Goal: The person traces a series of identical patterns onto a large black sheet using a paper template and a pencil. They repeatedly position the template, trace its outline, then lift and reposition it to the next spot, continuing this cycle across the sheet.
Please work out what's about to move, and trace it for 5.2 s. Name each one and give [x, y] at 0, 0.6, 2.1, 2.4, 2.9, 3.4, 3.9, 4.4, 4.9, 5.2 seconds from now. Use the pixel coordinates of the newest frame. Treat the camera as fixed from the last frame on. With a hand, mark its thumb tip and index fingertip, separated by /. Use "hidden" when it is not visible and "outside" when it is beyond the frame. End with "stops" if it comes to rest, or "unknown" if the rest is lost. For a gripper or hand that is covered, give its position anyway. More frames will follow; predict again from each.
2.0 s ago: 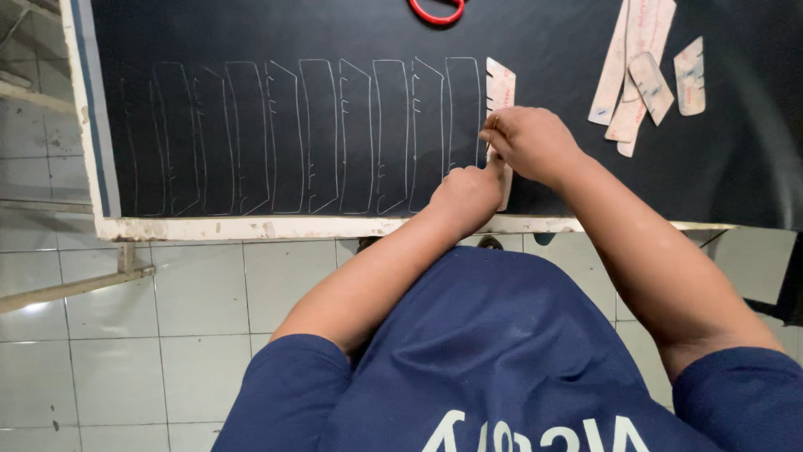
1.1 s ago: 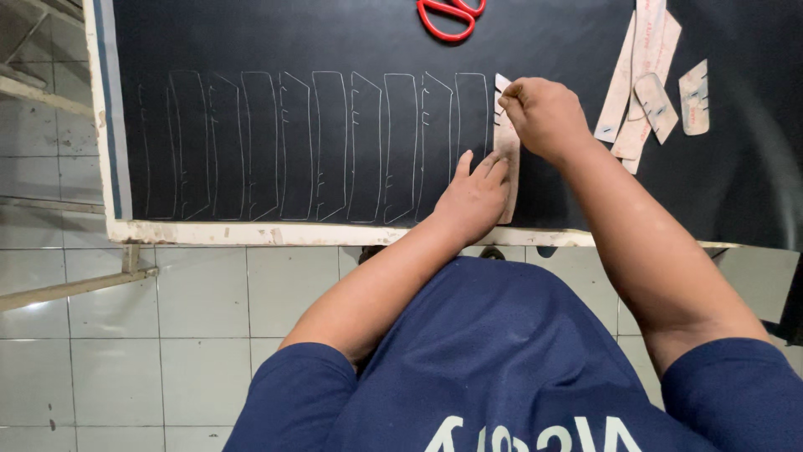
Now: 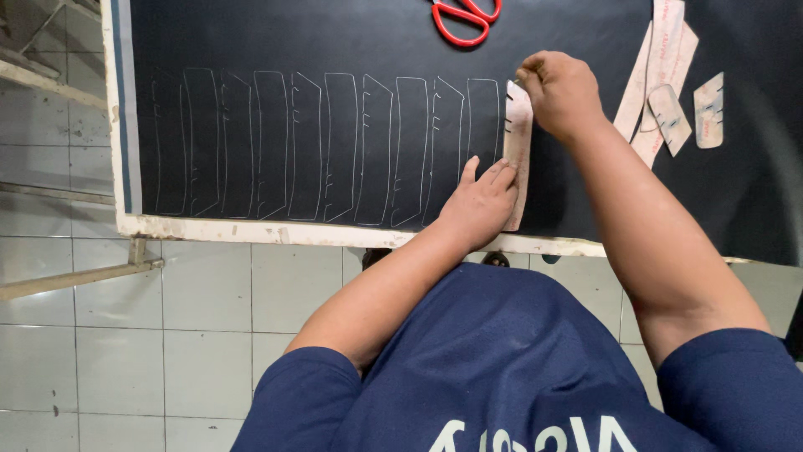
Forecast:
long notched paper template: [518, 154] [514, 154] [510, 149] [511, 148] [559, 153] [545, 145] [540, 150] stops
thin yellow pencil: [518, 75] [534, 159] [503, 174] [547, 190] [551, 193] [577, 182] [562, 197] stops
left hand: [505, 201]/[510, 191] [501, 198]/[509, 185] [487, 173]/[504, 170] [485, 183]/[501, 163] [512, 178]/[514, 171] [515, 198]/[521, 135] [518, 207]/[525, 154] stops
right hand: [519, 72]/[524, 68] [535, 160]/[541, 155] [507, 184]/[506, 179] [539, 195]/[527, 201] [548, 199]/[531, 201] [549, 187]/[552, 178] [543, 202]/[549, 184] [536, 214]/[547, 182] stops

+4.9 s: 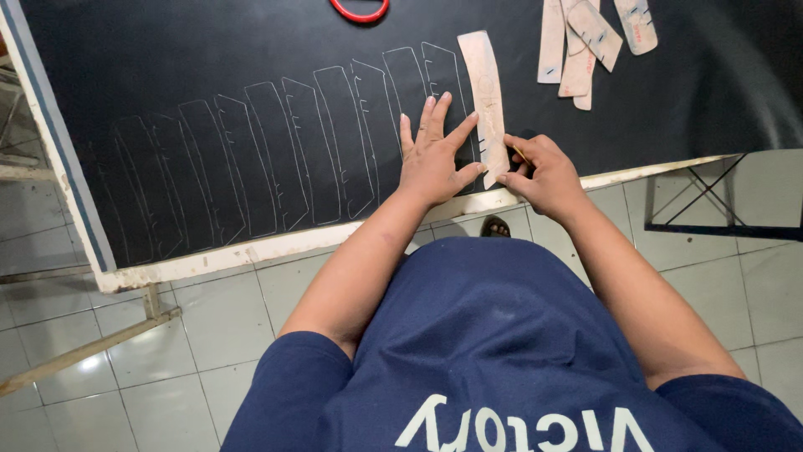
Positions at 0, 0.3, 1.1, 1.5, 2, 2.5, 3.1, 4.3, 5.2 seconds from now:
thin yellow pencil: [519, 153] [518, 152] [504, 100] [480, 134] [463, 52] [489, 37] [515, 173] [489, 192] [489, 152]
left hand: [481, 171]/[476, 116] [481, 171]/[475, 117] [493, 169]/[492, 137] [500, 174]/[494, 168] [493, 174]/[491, 165] [488, 174]/[490, 166] [484, 171]/[490, 160] [468, 157]/[479, 160] [470, 148]/[474, 159]
right hand: [503, 179]/[505, 140] [501, 178]/[504, 140] [510, 111]/[509, 105] [478, 129]/[483, 131] [462, 51]/[465, 47] [488, 27]/[492, 23] [519, 178]/[520, 172] [492, 194]/[491, 188] [494, 151]/[499, 147]

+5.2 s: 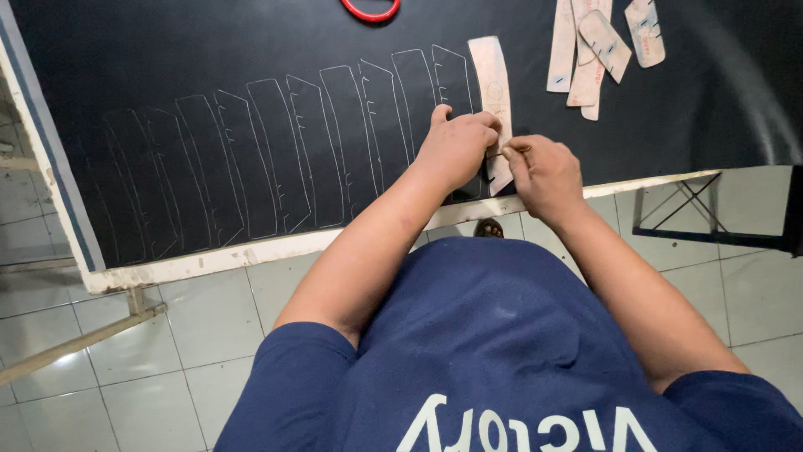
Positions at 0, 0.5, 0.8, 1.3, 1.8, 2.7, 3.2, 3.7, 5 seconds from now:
long notched paper template: [496, 112] [495, 110] [494, 110] [491, 116] [478, 132] [470, 133] outside [517, 118] [525, 119]
thin yellow pencil: [501, 152] [500, 144] [501, 142] [537, 126] [510, 105] [460, 68] hidden hidden hidden
pile of spare paper templates: [600, 43] [600, 43] [600, 43] [600, 43] outside [665, 8] stops
left hand: [481, 147]/[484, 158] [474, 138]/[499, 121] [474, 135]/[496, 120] [469, 155]/[485, 119] [463, 169]/[460, 123] [461, 182]/[452, 121] [451, 159]/[443, 109] [451, 156]/[442, 105] [461, 160]/[452, 111]
right hand: [506, 151]/[511, 147] [502, 148]/[505, 142] [499, 147]/[501, 140] [535, 135]/[532, 116] [570, 77]/[573, 54] [460, 111]/[448, 51] [681, 16]/[690, 15] [510, 196]/[514, 180] [563, 127]/[565, 108]

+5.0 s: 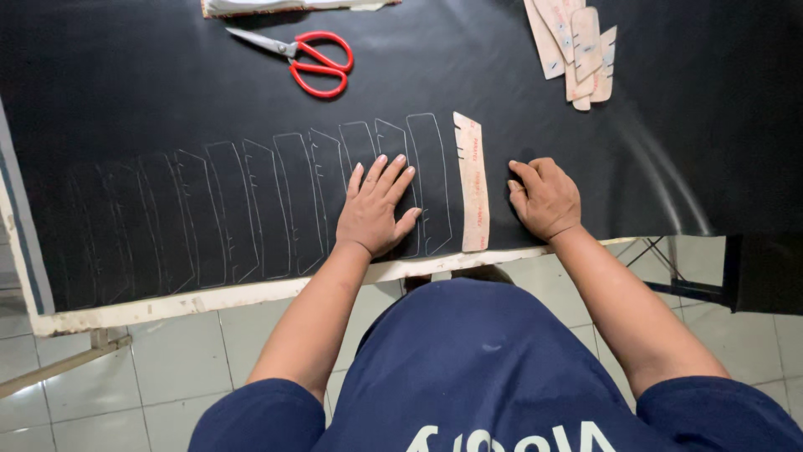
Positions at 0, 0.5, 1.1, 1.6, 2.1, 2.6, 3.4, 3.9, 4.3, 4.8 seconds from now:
long notched paper template: [473, 182] [473, 182] [467, 176] [466, 171] stops
thin yellow pencil: hidden [513, 177] hidden hidden hidden hidden hidden hidden [486, 166] [460, 177]
left hand: [418, 212]/[410, 167] [417, 206]/[409, 162] [447, 216]/[454, 180] [455, 217]/[453, 176] [458, 220]/[454, 178] [459, 220]/[456, 177] [459, 217]/[456, 178] [456, 215]/[457, 178] [460, 214]/[468, 197] [478, 210]/[468, 184]
right hand: [512, 184]/[513, 167] [506, 187]/[507, 168] [489, 227]/[484, 185] [486, 221]/[482, 181] [486, 222]/[483, 181] [488, 222]/[484, 181] [486, 221]/[483, 181] [485, 219]/[480, 179] [488, 172]/[484, 167] [457, 170]/[459, 167]

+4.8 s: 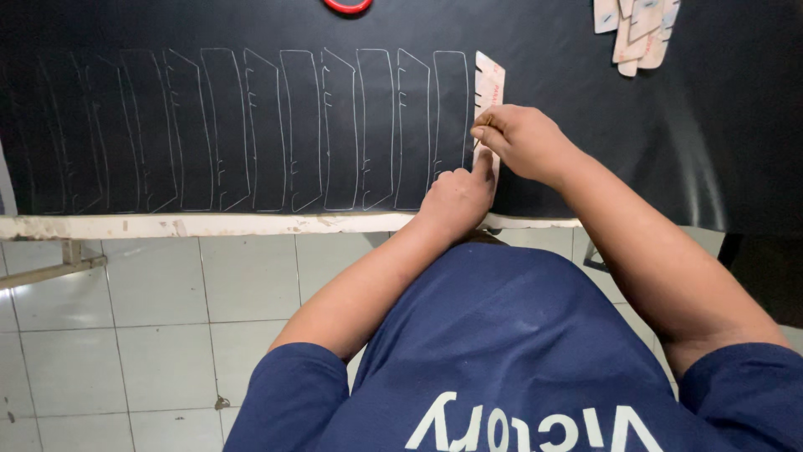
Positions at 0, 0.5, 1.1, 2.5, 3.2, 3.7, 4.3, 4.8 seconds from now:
long notched paper template: [488, 128] [489, 131] [488, 133] [487, 131] [487, 127] [484, 127] [481, 129] [518, 158]
thin yellow pencil: [478, 139] [482, 98] [481, 71] [506, 159] [488, 209] [478, 152] [522, 170] [562, 199]
left hand: [488, 178]/[483, 149] [483, 184]/[483, 169] [482, 186]/[486, 167] [476, 186]/[484, 150] [473, 184]/[486, 133] [461, 145]/[478, 135] [475, 164]/[464, 150] [491, 139]/[502, 128]
right hand: [477, 131]/[479, 128] [488, 95]/[490, 93] [486, 72]/[488, 68] [509, 164]/[513, 158] [493, 215]/[488, 207] [481, 160]/[481, 155] [515, 172]/[498, 174] [558, 171]/[535, 183]

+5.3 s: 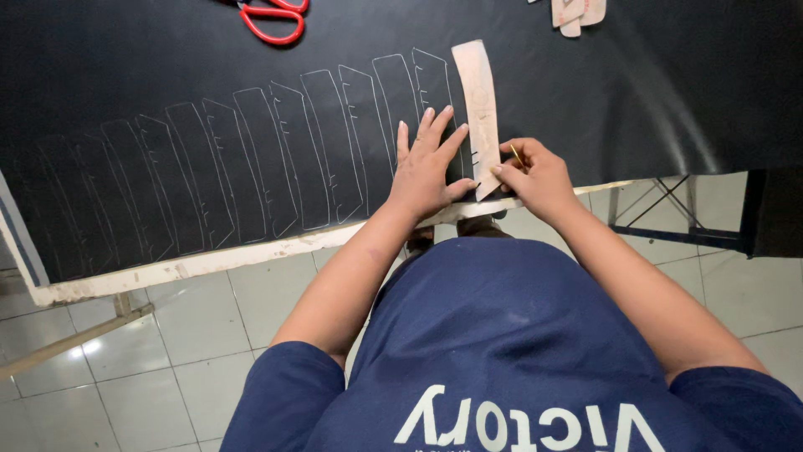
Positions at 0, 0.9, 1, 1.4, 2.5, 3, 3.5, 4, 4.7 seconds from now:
thin yellow pencil: [517, 156] [510, 167] [510, 165] [514, 167] [476, 144] [457, 38] [492, 40] [512, 180] [492, 201]
right hand: [498, 168]/[501, 151] [495, 186]/[497, 148] [496, 187]/[498, 149] [497, 187]/[499, 149] [474, 134]/[479, 136] [456, 36]/[459, 32] [493, 33]/[497, 31] [520, 182]/[520, 175] [495, 206]/[493, 199]

